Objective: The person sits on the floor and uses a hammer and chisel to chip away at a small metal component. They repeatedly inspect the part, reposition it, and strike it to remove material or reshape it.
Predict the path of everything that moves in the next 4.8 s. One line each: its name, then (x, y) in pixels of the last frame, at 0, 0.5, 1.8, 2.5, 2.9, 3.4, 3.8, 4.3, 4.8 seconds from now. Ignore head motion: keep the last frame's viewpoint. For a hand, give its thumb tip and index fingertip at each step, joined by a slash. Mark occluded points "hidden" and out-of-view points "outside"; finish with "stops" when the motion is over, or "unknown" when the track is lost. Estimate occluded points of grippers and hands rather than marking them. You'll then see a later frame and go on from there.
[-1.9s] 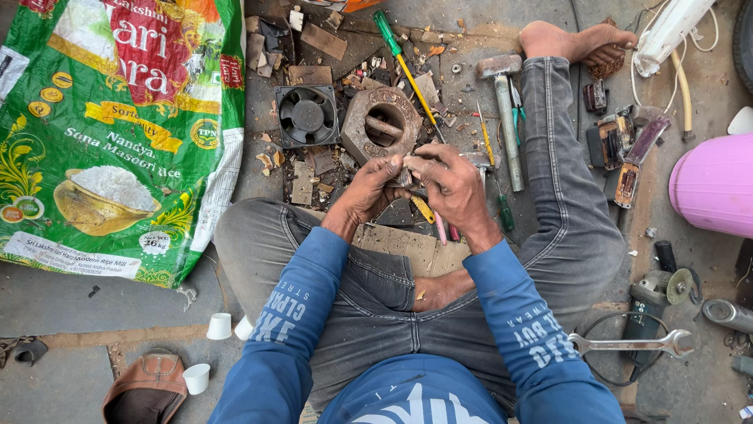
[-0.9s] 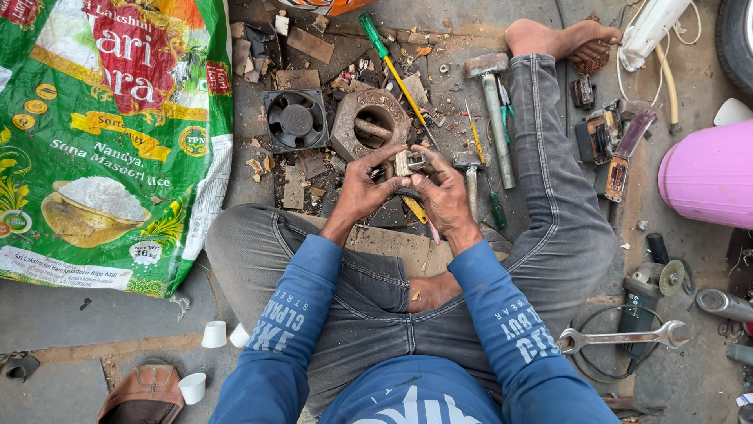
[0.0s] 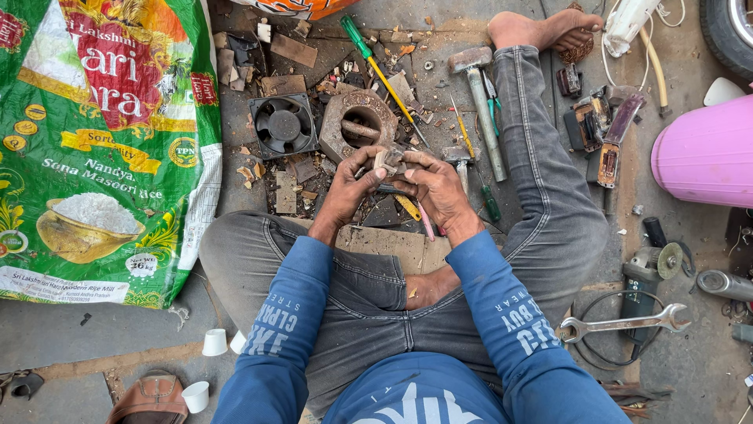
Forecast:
small copper-wound coil: (389, 161) (382, 158) (340, 139) (377, 146) (376, 154) (375, 155) (374, 153) (380, 153) (384, 165)
left hand: (385, 172)/(386, 154) (371, 159)/(384, 149) (332, 134)/(348, 120) (370, 157)/(372, 133) (370, 161)/(382, 142) (369, 160)/(380, 144) (370, 159)/(381, 146) (370, 160)/(384, 147) (372, 156)/(394, 158)
right hand: (410, 171)/(401, 157) (411, 160)/(396, 158) outside (396, 156)/(380, 128) (399, 151)/(387, 137) (388, 159)/(388, 138) (383, 175)/(385, 156) (381, 175)/(388, 156) (387, 175)/(396, 150)

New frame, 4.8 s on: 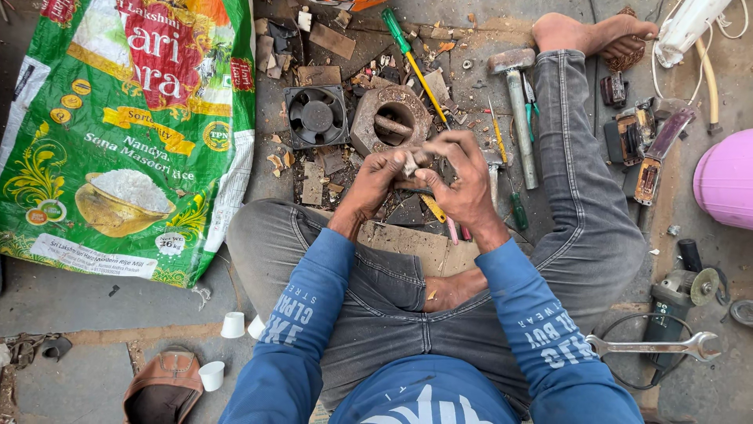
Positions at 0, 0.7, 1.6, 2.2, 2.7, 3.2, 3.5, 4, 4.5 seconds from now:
small copper-wound coil: (412, 163) (423, 161) (425, 168) (422, 169) (421, 169) (422, 172) (399, 154) (395, 157) (391, 150)
broken beige casing piece: hidden hidden hidden hidden hidden hidden (421, 177) (439, 157) hidden
left hand: (400, 153)/(421, 156) (422, 173)/(421, 146) (426, 184)/(429, 150) (423, 185)/(426, 150) (421, 187)/(423, 154) (420, 189)/(424, 156) (404, 164)/(411, 139) (383, 153)/(406, 136) (381, 144)/(401, 128)
right hand: (416, 173)/(427, 149) (427, 169)/(428, 149) (433, 162)/(432, 149) (433, 162)/(434, 157) (432, 167)/(434, 159) (433, 167)/(429, 157) (434, 170)/(428, 160) (462, 140)/(443, 135) outside

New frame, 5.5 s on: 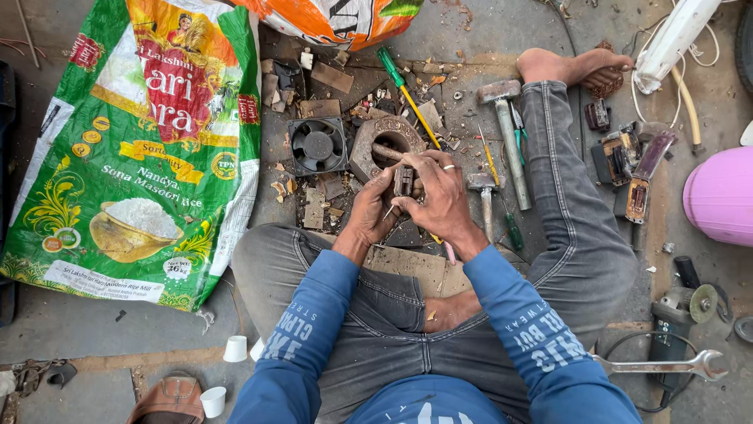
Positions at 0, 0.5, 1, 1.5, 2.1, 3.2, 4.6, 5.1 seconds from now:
small copper-wound coil: (404, 181) (398, 183) (400, 182) (400, 185) (405, 186) (413, 191) (429, 210) (435, 207)
left hand: (386, 169)/(409, 162) (386, 170)/(404, 165) (390, 170)/(403, 163) (391, 173)/(402, 170) (393, 174)/(401, 172) (397, 179)/(405, 177) outside outside
right hand: (394, 204)/(407, 156) (390, 203)/(403, 177) (393, 203)/(407, 186) (391, 205)/(406, 181) (392, 209)/(407, 169) (402, 210)/(414, 171) (454, 208)/(429, 194) (451, 200)/(433, 187)

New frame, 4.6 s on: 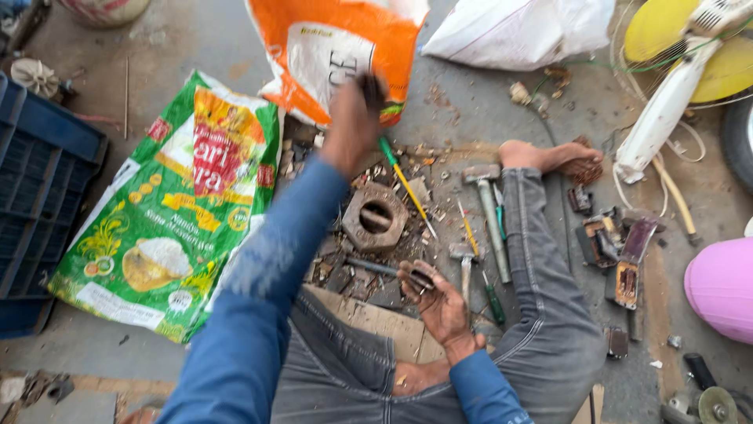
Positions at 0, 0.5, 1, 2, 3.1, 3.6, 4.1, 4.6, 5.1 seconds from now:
small copper-wound coil: (415, 277) (425, 276) (402, 265) (437, 257) (393, 270) (426, 253) (437, 260) (449, 268) (414, 262)
left hand: (362, 67)/(369, 68) (280, 56)/(279, 33) (390, 270)/(393, 251) (345, 235)/(349, 230) (384, 255)/(386, 243) (353, 235)/(358, 240) (341, 229)/(342, 232) (354, 220)/(361, 213) (357, 222)/(358, 208)
right hand: (438, 277)/(417, 262) (439, 271)/(424, 257) (395, 275)/(398, 255) (432, 243)/(430, 248) (400, 261)/(396, 265) (418, 235)/(409, 238) (411, 229)/(411, 237) (443, 267)/(440, 274) (402, 265)/(407, 254)

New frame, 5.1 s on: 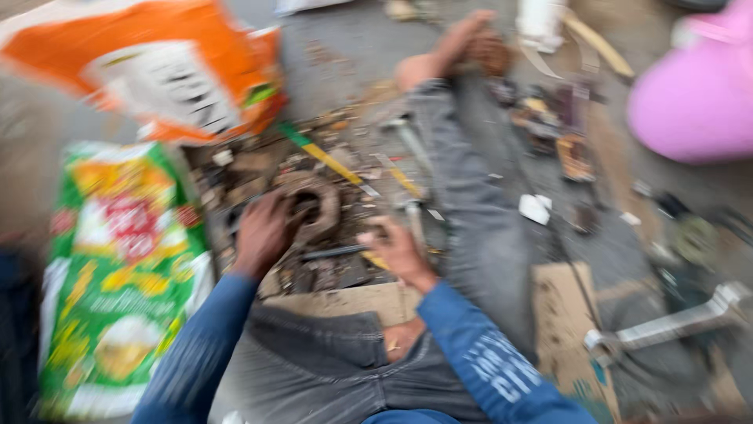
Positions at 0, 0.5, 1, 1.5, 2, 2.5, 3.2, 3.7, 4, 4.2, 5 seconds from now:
small copper-wound coil: (372, 230) (404, 201) (557, 102) hidden hidden hidden hidden hidden hidden hidden hidden
left hand: (302, 218)/(297, 204) (317, 240)/(312, 225) (246, 239)/(250, 236) (254, 248)/(254, 248) (266, 225)/(264, 227) (277, 210)/(276, 209) (264, 225)/(262, 234) (260, 236)/(248, 225) (262, 238)/(252, 229) (261, 236)/(246, 229) (259, 232)/(252, 224)
right hand: (361, 238)/(363, 225) (412, 204)/(401, 205) (556, 97)/(555, 82) (522, 83)/(523, 81) (483, 97)/(485, 86) (387, 247)/(383, 233) (364, 258)/(363, 244) (363, 261)/(365, 247) (365, 260)/(367, 247) (363, 253)/(363, 236) (558, 217)/(590, 212)

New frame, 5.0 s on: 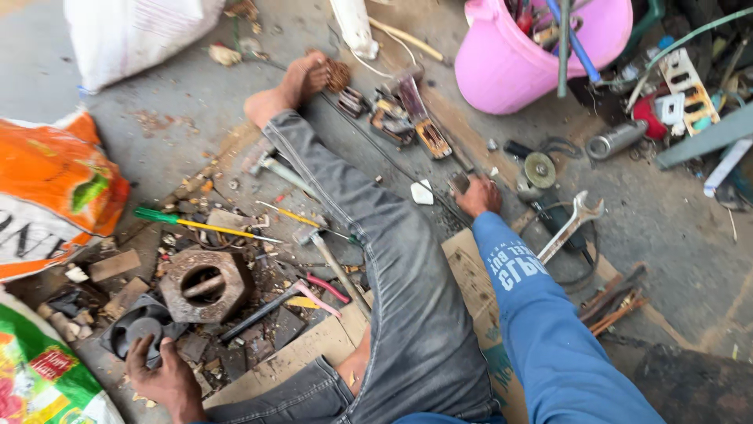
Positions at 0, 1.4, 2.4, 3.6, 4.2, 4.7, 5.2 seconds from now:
small transformer with beige wrapping: (461, 184) (297, 308) (300, 305) (289, 301) (298, 304) (291, 297) (258, 279)
left hand: (165, 339)/(152, 335) (301, 323)/(287, 297) (300, 313)/(291, 298) (291, 307)/(280, 295) (296, 315)/(278, 310) (274, 304)/(263, 304) (266, 299)/(230, 292)
right hand: (447, 191)/(468, 176) (309, 322)/(295, 293) (312, 298)/(302, 296) (307, 304)/(295, 289) (306, 314)/(301, 288) (299, 308)/(291, 286) (289, 263)/(271, 251)

